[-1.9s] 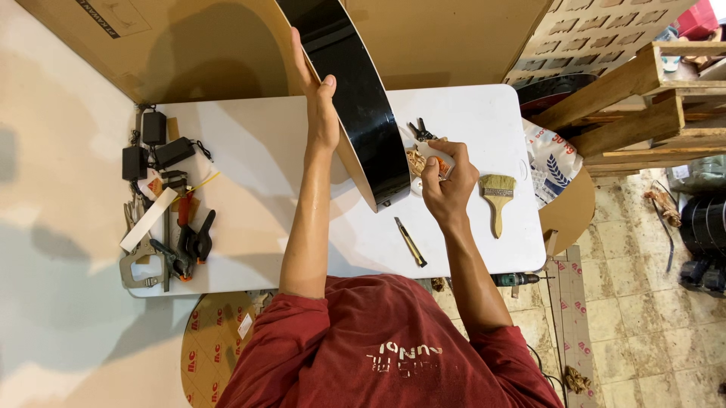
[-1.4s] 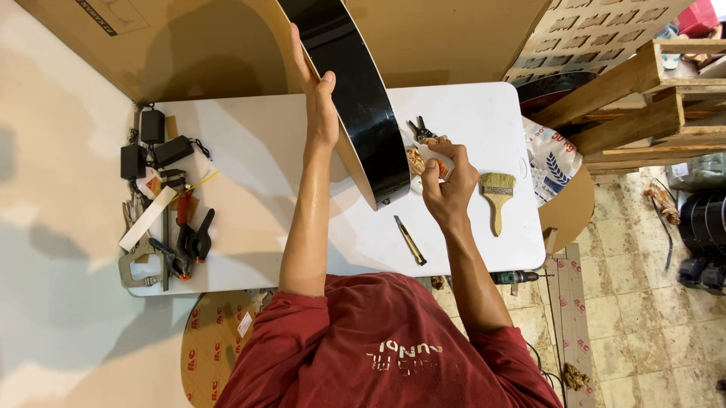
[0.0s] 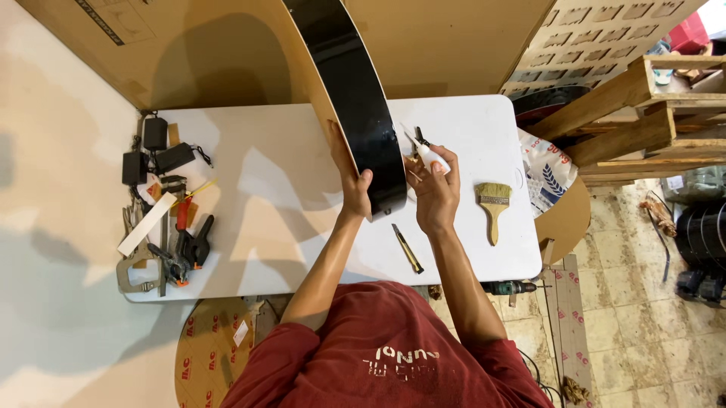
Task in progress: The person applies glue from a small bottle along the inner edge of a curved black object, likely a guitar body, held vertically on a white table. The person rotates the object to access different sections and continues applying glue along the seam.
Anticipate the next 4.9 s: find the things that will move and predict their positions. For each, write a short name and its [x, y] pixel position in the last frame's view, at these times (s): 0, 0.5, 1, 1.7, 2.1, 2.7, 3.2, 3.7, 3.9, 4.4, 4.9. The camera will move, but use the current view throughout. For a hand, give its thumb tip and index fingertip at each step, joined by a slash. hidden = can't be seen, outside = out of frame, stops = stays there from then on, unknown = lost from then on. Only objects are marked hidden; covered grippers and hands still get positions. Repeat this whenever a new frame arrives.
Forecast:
small white glue bottle: [433, 160] [448, 151] [444, 152] [439, 149] [438, 150] [438, 165] [436, 157] [435, 154] [435, 157] [437, 167] [437, 168]
left hand: [371, 170]/[334, 126] [371, 143]/[336, 109] [368, 143]/[336, 110] [368, 143]/[336, 111] [366, 142]/[335, 109] [365, 137]/[335, 105] [364, 135]/[333, 103] [362, 132]/[333, 101] [360, 128]/[330, 98] [357, 122]/[327, 92] [356, 117]/[326, 88]
right hand: [439, 163]/[435, 148] [447, 149]/[447, 135] [442, 150]/[439, 137] [437, 150]/[434, 139] [436, 153]/[435, 141] [438, 166]/[435, 154] [435, 157]/[434, 145] [431, 156]/[429, 145] [432, 160]/[431, 148] [433, 168]/[432, 157] [434, 170]/[435, 158]

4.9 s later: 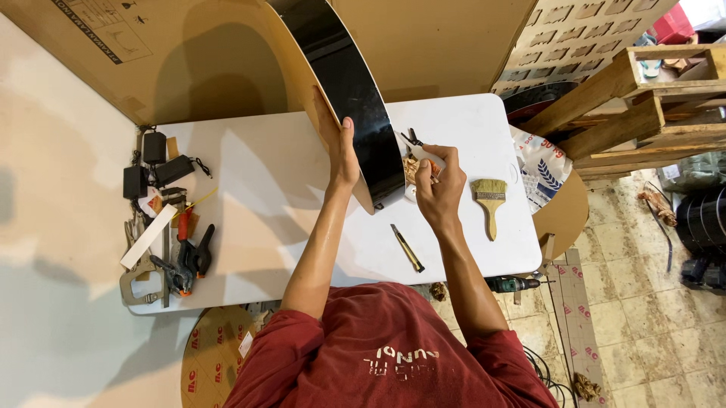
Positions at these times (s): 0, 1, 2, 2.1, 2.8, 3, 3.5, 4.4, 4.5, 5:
small white glue bottle: [429, 160] [427, 155] [429, 165] [429, 166] [432, 176] [432, 177] [440, 171] [443, 163] [439, 158] [435, 157]
left hand: [347, 115]/[317, 90] [347, 114]/[316, 89] [342, 113]/[313, 86] [342, 112]/[313, 86] [345, 114]/[315, 88] [347, 111]/[316, 85] [347, 112]/[315, 87] [347, 113]/[315, 87] [363, 133]/[318, 101] [358, 131]/[324, 108]
right hand: [425, 162]/[426, 150] [424, 157]/[421, 146] [426, 166]/[425, 155] [427, 167]/[426, 158] [430, 175]/[429, 166] [431, 177]/[429, 166] [440, 170]/[437, 160] [444, 164]/[444, 151] [438, 160]/[438, 145] [438, 158]/[436, 145]

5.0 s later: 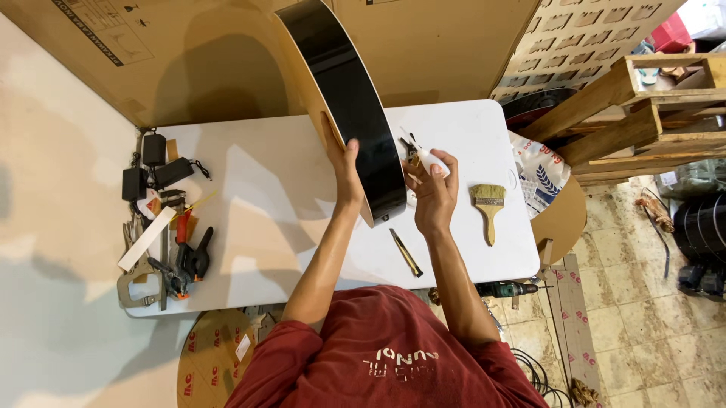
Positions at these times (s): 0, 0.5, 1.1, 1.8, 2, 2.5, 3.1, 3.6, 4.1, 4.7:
small white glue bottle: [433, 163] [433, 163] [433, 145] [431, 147] [431, 149] [435, 165] [446, 188] [438, 173] [452, 151] [443, 141]
left hand: [357, 137]/[323, 113] [354, 117]/[320, 98] [352, 112]/[320, 94] [351, 112]/[319, 95] [351, 111]/[320, 93] [352, 111]/[319, 95] [351, 112]/[318, 94] [381, 172]/[336, 131] [358, 124]/[329, 98] [356, 119]/[326, 92]
right hand: [437, 165]/[435, 152] [429, 162]/[432, 148] [429, 146]/[428, 136] [429, 145]/[427, 136] [430, 148]/[426, 139] [432, 162]/[432, 153] [448, 189]/[448, 177] [438, 175]/[439, 165] [453, 149]/[451, 136] [443, 138]/[440, 130]

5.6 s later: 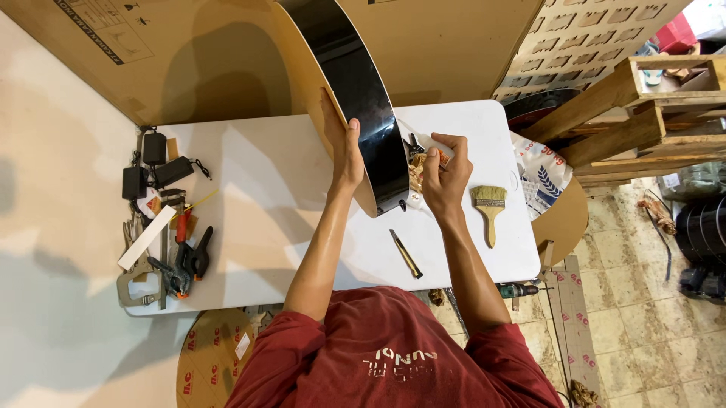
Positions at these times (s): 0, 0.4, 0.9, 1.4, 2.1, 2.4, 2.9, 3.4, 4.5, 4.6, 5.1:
small white glue bottle: [437, 151] [434, 151] [435, 154] [436, 162] [437, 182] [438, 192] [443, 179] [450, 155] [442, 162] [442, 163] [442, 179]
left hand: [355, 118]/[326, 90] [354, 118]/[325, 90] [354, 117]/[324, 90] [353, 114]/[323, 88] [349, 116]/[320, 90] [348, 116]/[321, 91] [380, 169]/[338, 126] [371, 131]/[335, 101] [368, 127]/[331, 95] stops
right hand: [435, 150]/[433, 139] [434, 151]/[432, 141] [435, 151]/[432, 144] [434, 162]/[433, 152] [437, 179]/[435, 172] [437, 190]/[437, 184] [446, 179]/[446, 169] [450, 154]/[451, 144] [443, 160]/[442, 152] [440, 164]/[440, 154] [442, 179]/[441, 169]

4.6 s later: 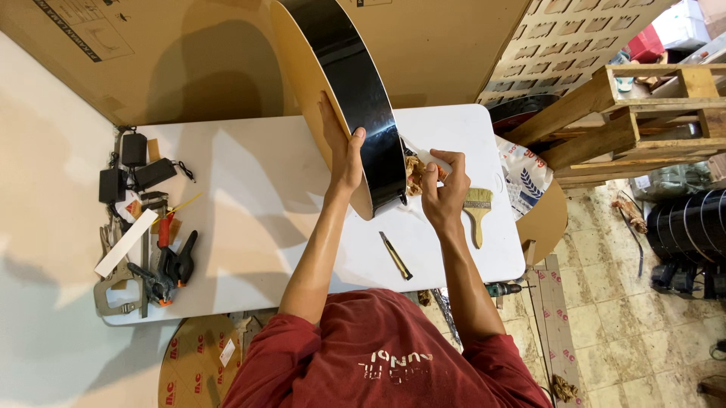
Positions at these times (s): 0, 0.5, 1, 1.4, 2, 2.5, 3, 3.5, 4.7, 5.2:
small white glue bottle: [436, 165] [435, 181] [437, 194] [438, 184] [435, 185] [435, 203] [433, 199] [437, 168] [441, 174] [438, 174]
left hand: [362, 129]/[326, 97] [360, 126]/[324, 94] [356, 124]/[322, 94] [356, 124]/[322, 93] [354, 123]/[321, 93] [354, 121]/[319, 91] [353, 123]/[320, 93] [376, 163]/[337, 128] [368, 129]/[327, 100] [367, 128]/[326, 99]
right hand: [434, 166]/[434, 157] [436, 181]/[435, 172] [433, 191]/[433, 185] [435, 183]/[437, 174] [432, 183]/[432, 176] [432, 200]/[433, 195] [431, 198]/[432, 190] [438, 169]/[437, 158] stops

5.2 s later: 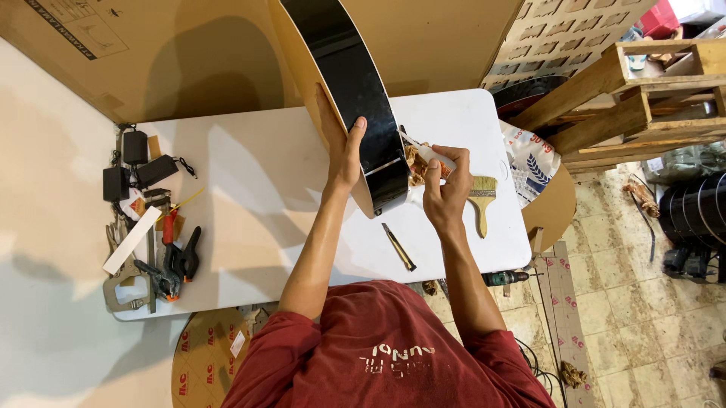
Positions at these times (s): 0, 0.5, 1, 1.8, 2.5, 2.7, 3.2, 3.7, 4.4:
small white glue bottle: [438, 161] [436, 162] [439, 167] [439, 176] [439, 180] stops
right hand: [437, 160]/[434, 149] [439, 161]/[437, 151] [441, 165]/[439, 155] [437, 173]/[437, 166] [437, 178]/[438, 172] stops

